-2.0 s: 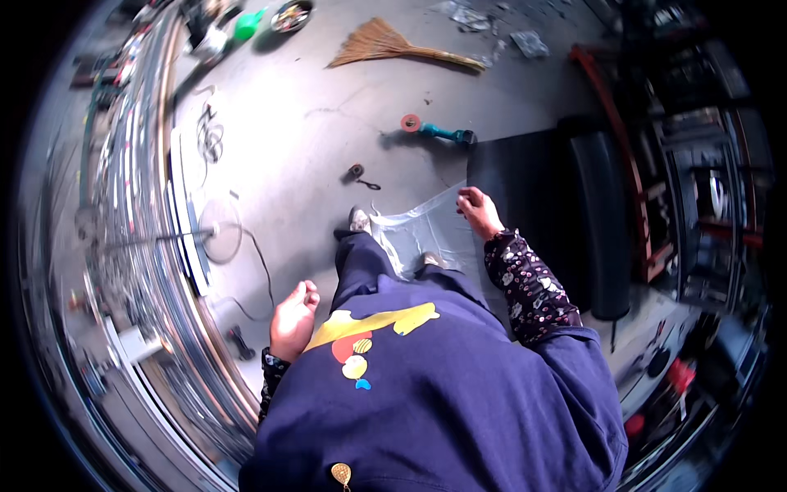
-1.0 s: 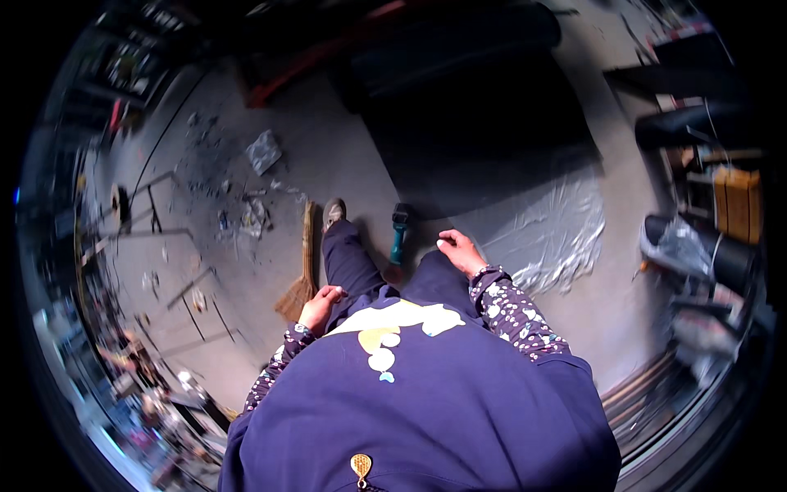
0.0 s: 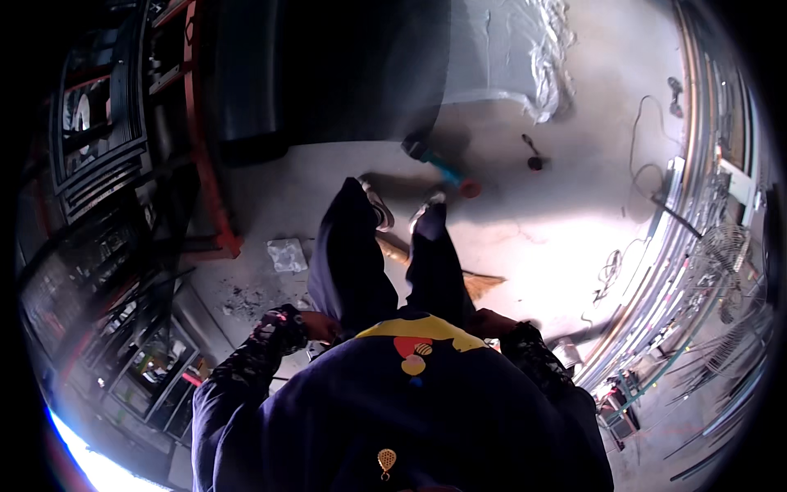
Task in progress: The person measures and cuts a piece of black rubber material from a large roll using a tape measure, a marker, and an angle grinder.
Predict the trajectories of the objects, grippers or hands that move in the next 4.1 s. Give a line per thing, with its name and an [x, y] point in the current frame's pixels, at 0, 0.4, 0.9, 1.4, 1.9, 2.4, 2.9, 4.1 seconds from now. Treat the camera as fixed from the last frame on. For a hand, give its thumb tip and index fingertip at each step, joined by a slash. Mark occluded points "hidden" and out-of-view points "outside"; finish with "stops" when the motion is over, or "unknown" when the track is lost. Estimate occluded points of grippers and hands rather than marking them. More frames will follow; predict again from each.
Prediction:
teal cordless angle grinder: [439, 166] [439, 166] [429, 164] [454, 175] [492, 195] stops
orange and black tape measure: [535, 162] [535, 162] [535, 162] [535, 162] [535, 162] [535, 158] [467, 145] [379, 150]
left hand: [331, 340]/[338, 335] [348, 232]/[346, 232] [395, 191]/[392, 191] [426, 103]/[424, 101] [437, 105]/[437, 106] [452, 133]/[450, 135] [458, 163]/[460, 145] [387, 142]/[380, 151]
right hand: [464, 327]/[468, 326] [469, 232]/[468, 233] [435, 169]/[440, 155] [467, 187]/[466, 175] [495, 199]/[498, 189] [529, 161]/[545, 157] [455, 159]/[461, 139] [485, 150]/[487, 147]

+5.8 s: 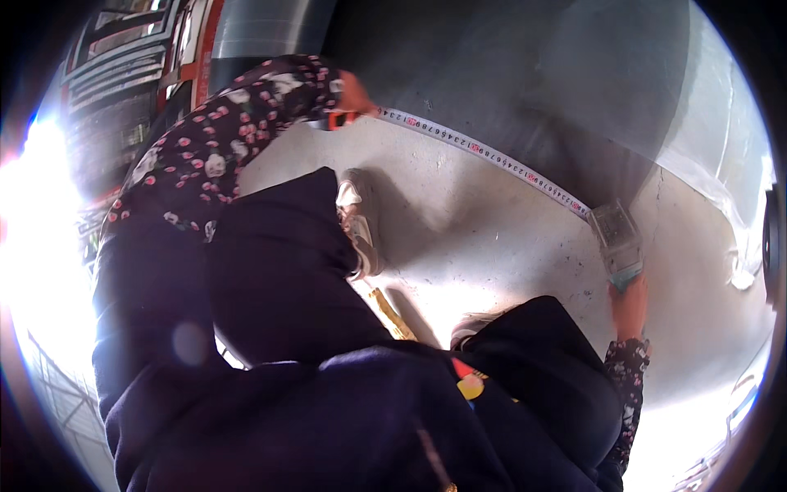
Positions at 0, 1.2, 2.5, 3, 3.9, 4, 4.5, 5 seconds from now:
teal cordless angle grinder: [621, 258] [586, 232] stops
orange and black tape measure: [336, 117] hidden hidden hidden [575, 165] stops
large roll of black material: [264, 31] [264, 31] [264, 31] [264, 31] [243, 88] [268, 56] outside outside
left hand: [385, 113]/[358, 120] [300, 100]/[287, 98] [433, 121]/[431, 117] [347, 89]/[339, 82] [336, 93]/[337, 68] [348, 97]/[349, 70] [329, 92]/[328, 64] [293, 93]/[298, 63]
right hand: [615, 284]/[634, 264] [357, 145]/[357, 130] [425, 131]/[437, 138] [358, 104]/[369, 111] [366, 116]/[370, 127] [378, 126]/[382, 132] [375, 124]/[376, 133] [372, 123]/[375, 132]

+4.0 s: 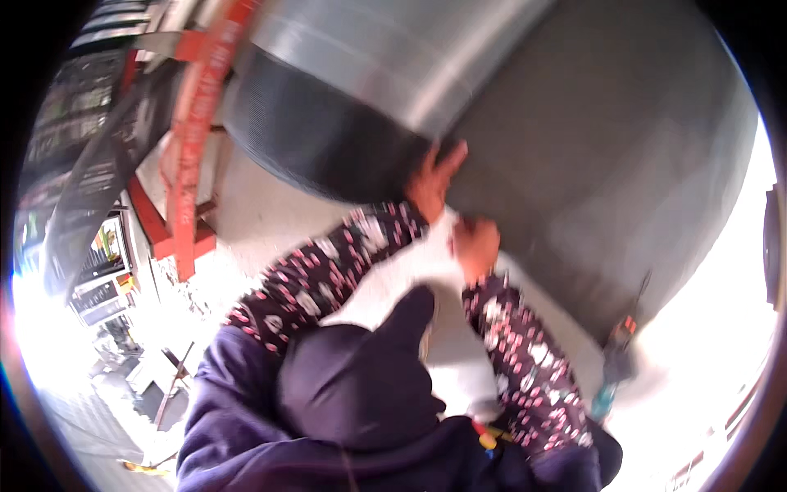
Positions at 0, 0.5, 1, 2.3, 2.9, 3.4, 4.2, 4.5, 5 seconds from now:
teal cordless angle grinder: [612, 375] [612, 375] [612, 375] [612, 375] [612, 375] [612, 375] [612, 375] [615, 387] [616, 396]
large roll of black material: [375, 74] outside outside [312, 123] [308, 125] [304, 123] [346, 37] outside outside
left hand: [442, 176]/[464, 146] [427, 163]/[451, 130] [380, 145]/[417, 112] [443, 199]/[458, 147] [443, 206]/[459, 146] [441, 205]/[456, 145] [419, 190]/[440, 137] [404, 169]/[431, 128] [387, 149]/[404, 99]
right hand: [457, 219]/[456, 224] [456, 217]/[451, 226] [452, 213]/[450, 224] [452, 217]/[448, 230] [452, 217]/[449, 230] [450, 213]/[448, 227] [638, 323]/[644, 317] [598, 336]/[625, 311] [598, 410]/[619, 397]

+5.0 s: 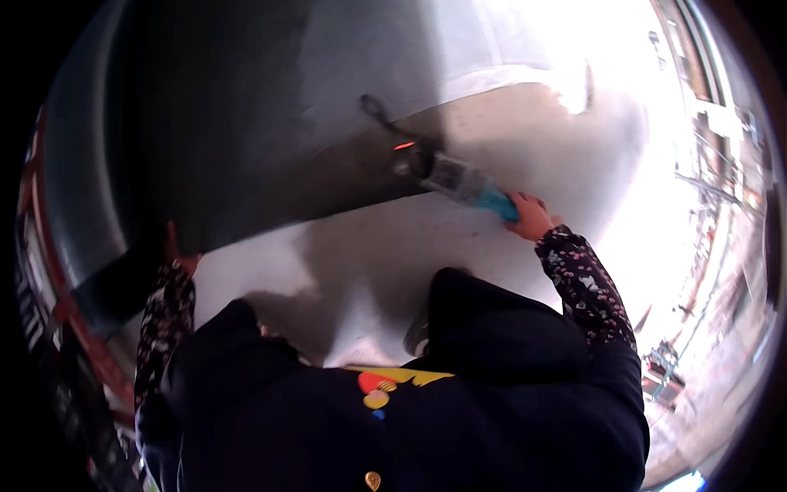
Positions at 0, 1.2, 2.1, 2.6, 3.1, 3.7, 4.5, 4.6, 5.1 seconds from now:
teal cordless angle grinder: [480, 193] [439, 180] stops
orange and black tape measure: [409, 160] [395, 185] [304, 243] stops
large roll of black material: [80, 160] [103, 146] [95, 151] [88, 162] [123, 149] [104, 130] [173, 59] [181, 51] [222, 21]
clear plastic wrapping sheet: [480, 49] [480, 49] [451, 12] [433, 12] outside stops
left hand: [192, 250]/[169, 219] [89, 302]/[79, 298] [74, 251]/[71, 276] [84, 246]/[69, 273] [59, 214]/[68, 219] [90, 170]/[84, 208] [207, 85]/[164, 82] [249, 61]/[210, 52] [235, 44]/[203, 29]
right hand: [510, 220]/[511, 190] [404, 190]/[389, 172] [451, 55]/[463, 48] [463, 42]/[481, 40] [399, 28]/outside [295, 51]/[307, 4] [359, 57]/[380, 22] [327, 58]/[343, 19] [318, 63]/[337, 28]

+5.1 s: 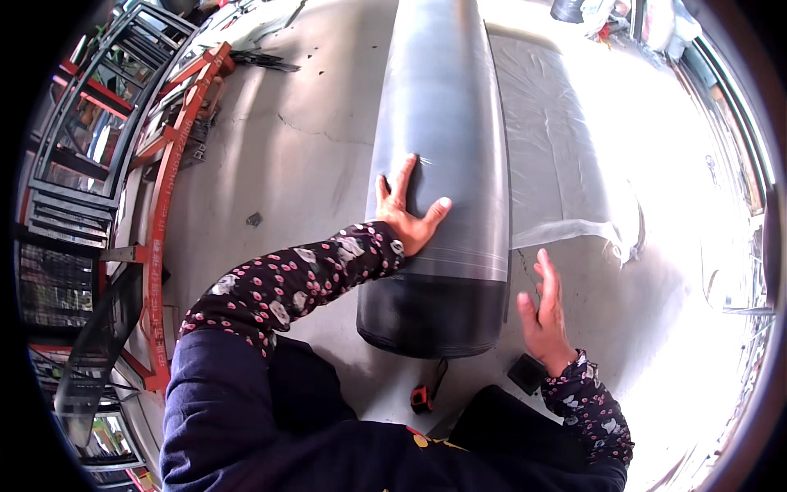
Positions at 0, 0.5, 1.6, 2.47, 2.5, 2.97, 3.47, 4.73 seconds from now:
large roll of black material: [437, 160] [502, 156] [613, 211] [620, 195] [623, 199] [634, 219] [598, 242] [590, 167]
clear plastic wrapping sheet: [559, 148] [559, 148] [570, 202] [496, 154] [495, 154] [509, 159] [488, 203] [488, 203]
left hand: [444, 201]/[413, 153] [586, 205]/[557, 177] [566, 208]/[568, 205] [440, 185]/[439, 190] [441, 186]/[440, 190] [392, 194]/[383, 198] [391, 102]/[376, 99] [584, 99]/[585, 86]
right hand: [523, 291]/[546, 252] [487, 328]/[533, 272] [604, 279]/[642, 256] [639, 271]/[666, 253] [636, 274]/[663, 258] [650, 292]/[674, 279] [579, 324]/[606, 316] [634, 278]/[636, 277]

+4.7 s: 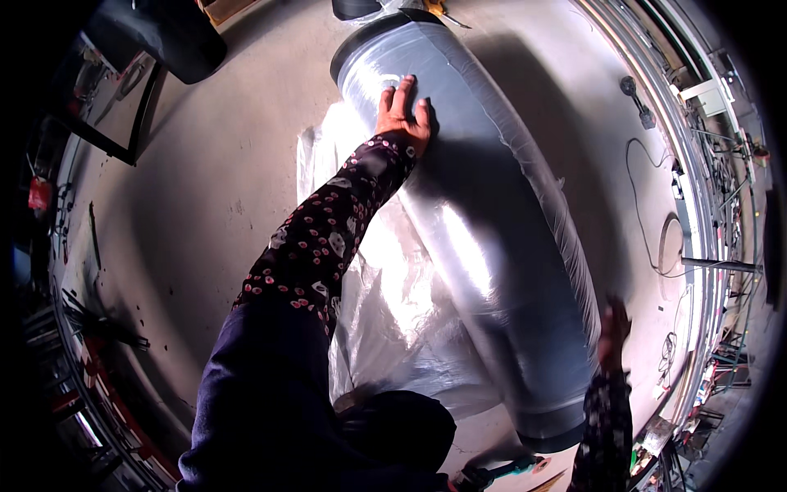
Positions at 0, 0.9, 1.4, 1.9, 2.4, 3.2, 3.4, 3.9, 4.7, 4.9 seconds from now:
large roll of black material: [486, 215] [458, 193] [482, 205] [495, 220] [489, 231] [499, 248] [506, 253] [513, 259] [545, 326] [542, 321]
clear plastic wrapping sheet: [393, 289] [392, 258] [392, 271] [400, 287] [402, 300] [399, 307] [412, 319] [400, 308] [397, 327] [405, 327]
left hand: [418, 100]/[408, 75] [382, 48]/[381, 41] [400, 332]/[392, 311] [499, 188]/[493, 163] [483, 142]/[468, 109] [485, 353]/[484, 336] [536, 230]/[520, 194] [507, 404]/[500, 375] [457, 464]/[457, 455] [481, 467]/[484, 451]
right hand: [606, 311]/[608, 298] [570, 274]/[579, 255] [575, 269]/[583, 252] [574, 264]/[583, 246] [569, 259]/[574, 239] [581, 249]/[583, 232] [582, 256]/[583, 237] [623, 359]/[610, 350] [607, 371]/[626, 360] [614, 359]/[617, 344]

